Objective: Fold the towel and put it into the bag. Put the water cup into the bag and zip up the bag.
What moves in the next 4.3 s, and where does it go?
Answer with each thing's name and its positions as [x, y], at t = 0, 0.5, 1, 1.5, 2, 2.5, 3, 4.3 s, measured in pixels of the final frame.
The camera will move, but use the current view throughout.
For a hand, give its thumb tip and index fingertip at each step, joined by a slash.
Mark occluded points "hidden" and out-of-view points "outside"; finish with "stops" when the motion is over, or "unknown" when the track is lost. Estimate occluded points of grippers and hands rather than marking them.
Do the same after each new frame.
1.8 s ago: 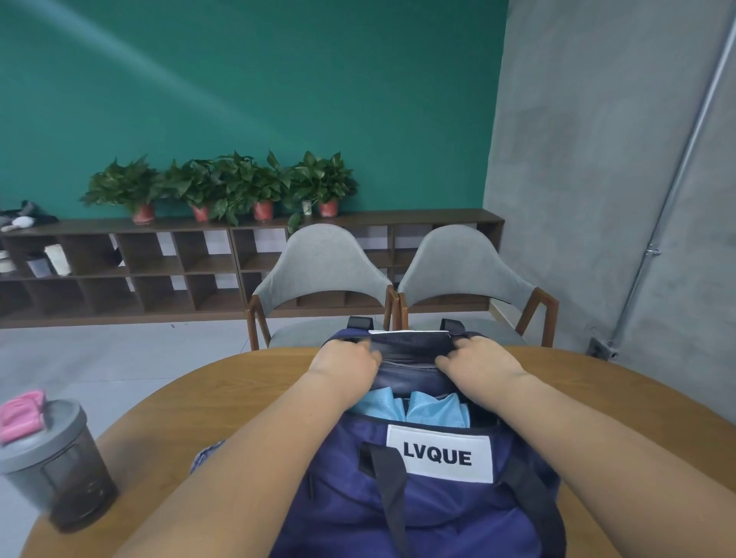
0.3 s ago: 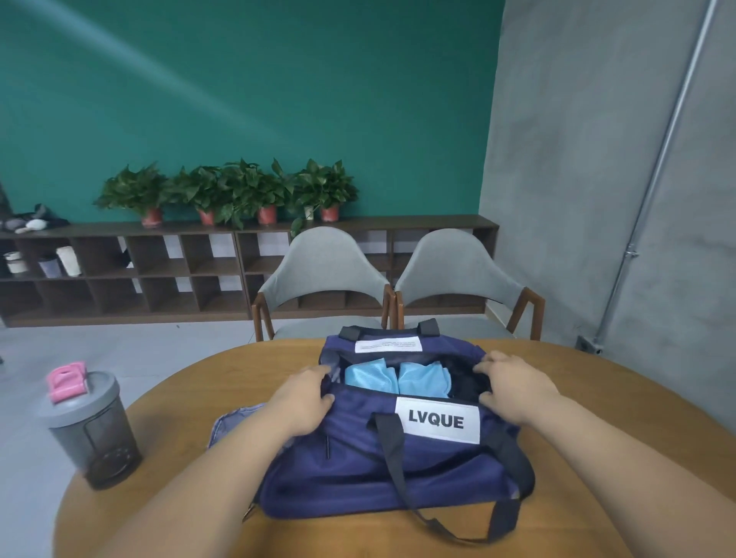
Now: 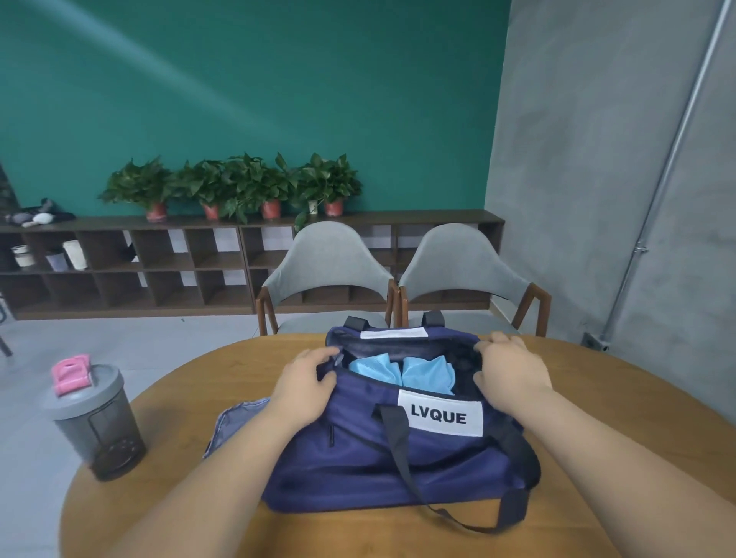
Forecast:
navy duffel bag: [397, 428] [407, 421] [392, 404] [392, 404] [394, 416] [407, 419] [418, 417] [408, 424]
gray water cup with pink cap: [97, 420] [97, 420] [97, 420] [97, 420] [110, 401] [224, 428] [229, 445] [315, 462]
left hand: [328, 374]/[338, 349] [268, 380]/[273, 360] [147, 403]/[156, 376] [106, 399]/[43, 356] [129, 387]/[76, 364] [218, 426]/[192, 393] [202, 446]/[205, 427] [309, 510]/[310, 435]
right hand: [478, 369]/[476, 346] [364, 355]/[361, 346] [223, 387]/[222, 378] [161, 412]/[163, 401] [263, 403]/[269, 391] [297, 442]/[303, 432] [336, 444]/[316, 438] [318, 430]/[300, 439]

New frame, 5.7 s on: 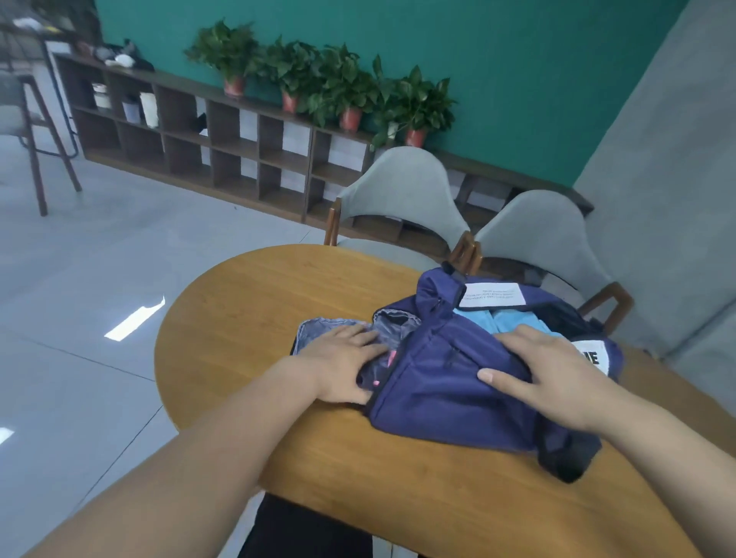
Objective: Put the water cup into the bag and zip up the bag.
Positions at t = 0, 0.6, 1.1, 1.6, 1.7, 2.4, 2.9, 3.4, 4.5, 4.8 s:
navy duffel bag: [489, 362] [495, 371] [492, 373] [508, 366] [510, 367] [511, 361] [506, 357] [499, 363] stops
left hand: [382, 395]/[389, 339] [476, 280]/[477, 268] [441, 271]/[450, 266] [450, 236]/[470, 234] [449, 237]/[474, 235] [549, 296]/[556, 292] [547, 294]/[551, 291] [558, 302]/[555, 293] [548, 288]/[548, 288] [522, 298]/[531, 291]
right hand: [484, 371]/[485, 353] [533, 322]/[524, 324] [574, 328]/[579, 318] [639, 313]/[623, 308] [629, 317]/[616, 315] [580, 296]/[550, 276] [576, 295]/[556, 282] [560, 296]/[560, 291] [552, 294]/[553, 289] [559, 302]/[561, 299]

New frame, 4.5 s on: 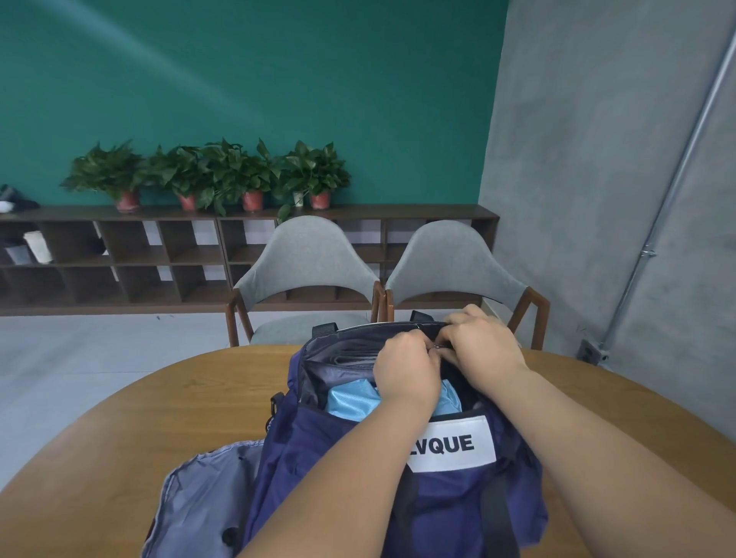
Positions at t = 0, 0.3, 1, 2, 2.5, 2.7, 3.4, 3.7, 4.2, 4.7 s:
navy duffel bag: [400, 451] [400, 454] [398, 461] [393, 471] [383, 474] [389, 481] [378, 473] stops
left hand: [427, 343]/[429, 342] [403, 363]/[410, 353] [350, 382]/[358, 379] [280, 386]/[266, 368] [277, 362]/[270, 359] [340, 350]/[348, 329] [516, 382]/[504, 377] [511, 379]/[499, 373] [502, 389]/[507, 381] [507, 388]/[514, 381]
right hand: [434, 347]/[437, 339] [446, 352]/[448, 348] [414, 353]/[411, 349] [486, 383]/[505, 354] [501, 385]/[512, 378] [508, 392]/[509, 368] [523, 401]/[512, 373] [520, 403]/[508, 371] [522, 391]/[517, 394] [513, 371]/[515, 392]

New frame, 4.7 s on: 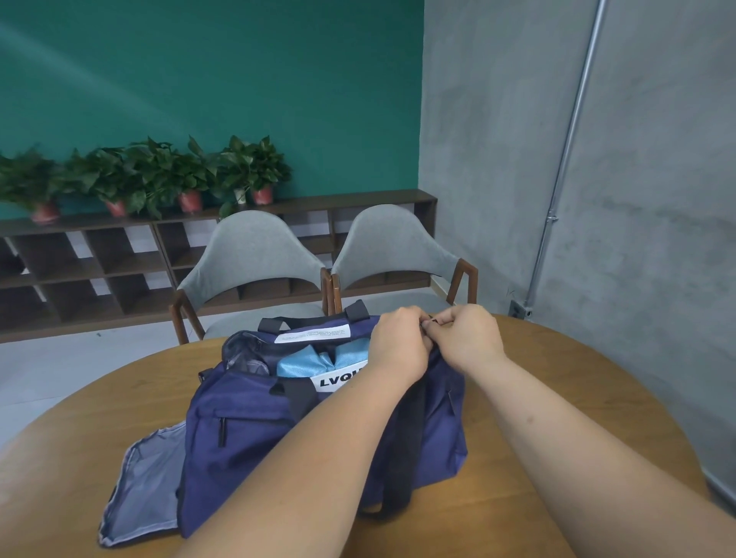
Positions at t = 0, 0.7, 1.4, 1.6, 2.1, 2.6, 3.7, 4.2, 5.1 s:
navy duffel bag: [324, 420] [325, 417] [324, 423] [338, 417] [346, 421] [368, 407] [348, 422] [347, 416] [338, 420]
left hand: [423, 336]/[430, 329] [412, 320]/[422, 325] [400, 324]/[410, 331] [360, 329]/[366, 333] [314, 327]/[322, 329] [224, 341]/[233, 343] [205, 540]/[201, 549] [225, 528]/[226, 524] [212, 513]/[218, 509]
right hand: [427, 321]/[429, 337] [428, 326]/[423, 323] [441, 312]/[428, 317] [467, 313]/[453, 316] [393, 323]/[390, 321] [421, 306]/[417, 305] [234, 512]/[234, 486] [236, 530]/[244, 491] [243, 515]/[259, 498]

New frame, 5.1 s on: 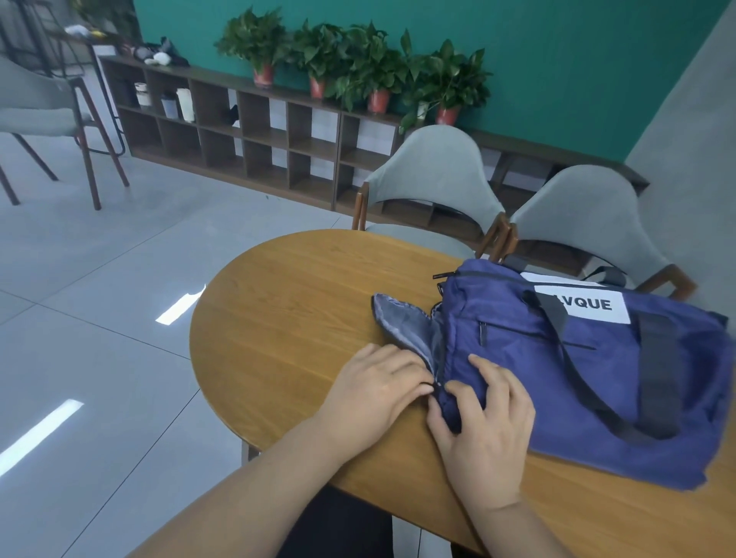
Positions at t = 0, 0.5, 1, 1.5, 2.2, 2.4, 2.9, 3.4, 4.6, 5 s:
navy duffel bag: [577, 368] [582, 369] [587, 370] [576, 368] [569, 359] [571, 358] [564, 357] [566, 353] [576, 355] [585, 368]
left hand: [431, 382]/[426, 381] [431, 385]/[425, 386] [442, 323]/[438, 329] [431, 285]/[428, 294] [438, 272]/[438, 282] [442, 270]/[440, 280] [438, 277]/[434, 288] [438, 273]/[441, 281] [475, 281]/[470, 293] [485, 310]/[464, 327]
right hand: [438, 396]/[455, 390] [431, 399]/[449, 401] [432, 380]/[451, 380] [451, 363]/[467, 364] [481, 315]/[484, 308] [490, 315]/[492, 309] [491, 326]/[491, 316] [463, 270]/[462, 272] [523, 320]/[532, 327] [504, 336]/[514, 347]

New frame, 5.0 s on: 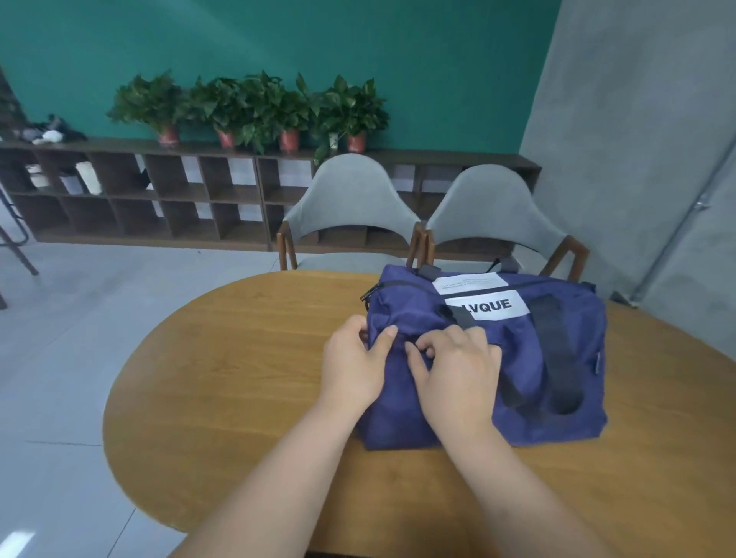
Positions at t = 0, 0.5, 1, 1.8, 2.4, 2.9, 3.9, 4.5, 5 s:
navy duffel bag: [483, 357] [441, 353] [399, 351] [400, 363] [363, 359] [313, 338] [307, 336] [303, 339] [246, 319]
left hand: [389, 326]/[373, 347] [323, 291]/[320, 313] [488, 349]/[489, 333] [462, 380]/[478, 351] [287, 336]/[307, 331] [332, 402]/[329, 379] [303, 414]/[309, 396] [281, 284]/[268, 289] [225, 267]/[228, 279]
right hand: [413, 346]/[424, 353] [468, 343]/[479, 351] [503, 368]/[495, 335] [485, 399]/[488, 401] [443, 397]/[446, 400] [341, 416]/[350, 401] [400, 334]/[404, 338] [353, 315]/[379, 313] [269, 262]/[282, 265]

